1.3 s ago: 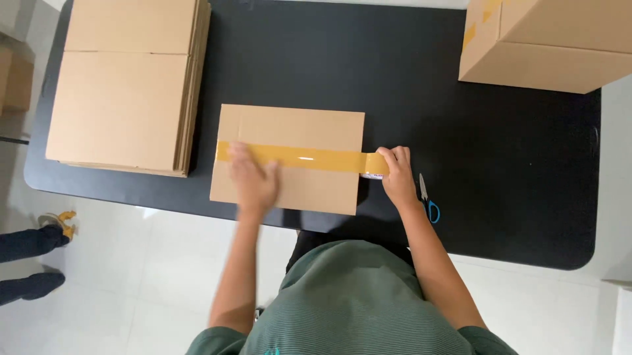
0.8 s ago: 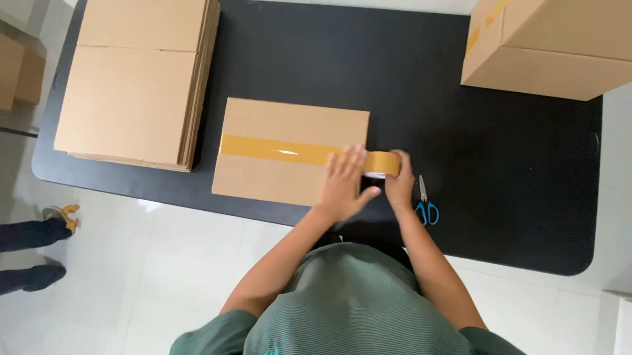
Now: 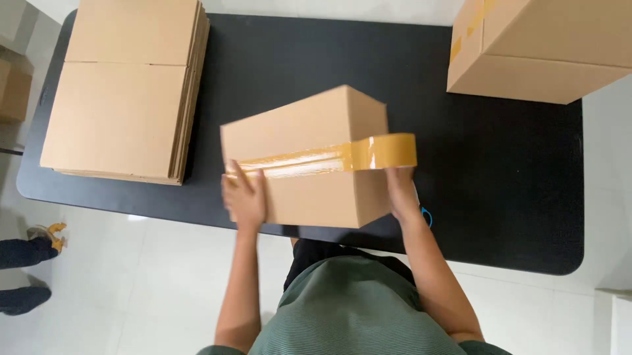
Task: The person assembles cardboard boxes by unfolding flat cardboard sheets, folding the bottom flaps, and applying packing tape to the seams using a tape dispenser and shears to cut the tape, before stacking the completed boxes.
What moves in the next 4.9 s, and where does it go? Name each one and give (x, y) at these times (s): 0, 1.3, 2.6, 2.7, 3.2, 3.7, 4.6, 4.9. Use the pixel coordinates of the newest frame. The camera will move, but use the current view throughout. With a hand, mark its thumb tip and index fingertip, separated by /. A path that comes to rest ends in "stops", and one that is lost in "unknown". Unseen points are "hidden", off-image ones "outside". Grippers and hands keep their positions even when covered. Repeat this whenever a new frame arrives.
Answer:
taped cardboard box: (306, 160) (296, 149) (308, 150) stops
roll of brown packing tape: (393, 151) (322, 147) (308, 145) (304, 145) (296, 126) (286, 129) (376, 199) (418, 214)
blue-handled scissors: (423, 211) (423, 211) (439, 198) (402, 221) (275, 187) (271, 170) (414, 165) (436, 203)
left hand: (261, 174)/(232, 161) (294, 186)/(266, 128) (303, 158)/(308, 109) (299, 137)/(318, 99) (258, 111)/(286, 91) (241, 110)/(269, 88) (330, 212)/(360, 196) (417, 229)/(418, 234)
right hand: (381, 159)/(387, 154) (328, 153)/(355, 134) (415, 226)/(428, 211) (397, 251)/(400, 226) (273, 209)/(302, 226) (280, 186)/(296, 190) (410, 197)/(416, 198) (428, 222)/(439, 222)

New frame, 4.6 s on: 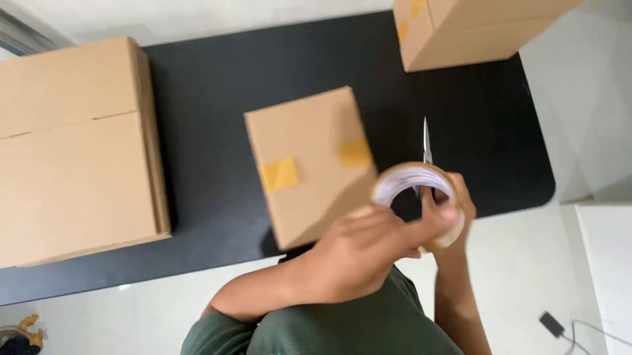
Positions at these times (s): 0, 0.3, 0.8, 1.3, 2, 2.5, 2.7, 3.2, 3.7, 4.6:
taped cardboard box: (312, 168) (312, 168) (312, 168) (312, 168) (326, 157) (364, 139) (368, 131) (361, 110) (362, 95) (356, 4)
roll of brown packing tape: (418, 206) (421, 194) (400, 195) hidden hidden (399, 198) (399, 198) (399, 198) (399, 198) hidden
blue-handled scissors: (428, 158) (428, 178) (412, 186) (416, 193) stops
left hand: (389, 235)/(440, 221) (430, 210)/(432, 215) (417, 205)/(419, 200) (309, 205)/(252, 178) (322, 214)/(303, 166) (308, 186)/(288, 185) (309, 174)/(296, 174) (322, 140)/(298, 139) (352, 155)/(352, 130) (336, 50)/(344, 24)
right hand: (427, 187)/(433, 186) (427, 197)/(437, 194) (422, 202)/(423, 191) (382, 210)/(384, 171) (385, 184)/(375, 162) (475, 151)/(446, 137) (477, 139)/(456, 134) (454, 120)/(431, 128) (410, 139)/(402, 115) (405, 46)/(392, 11)

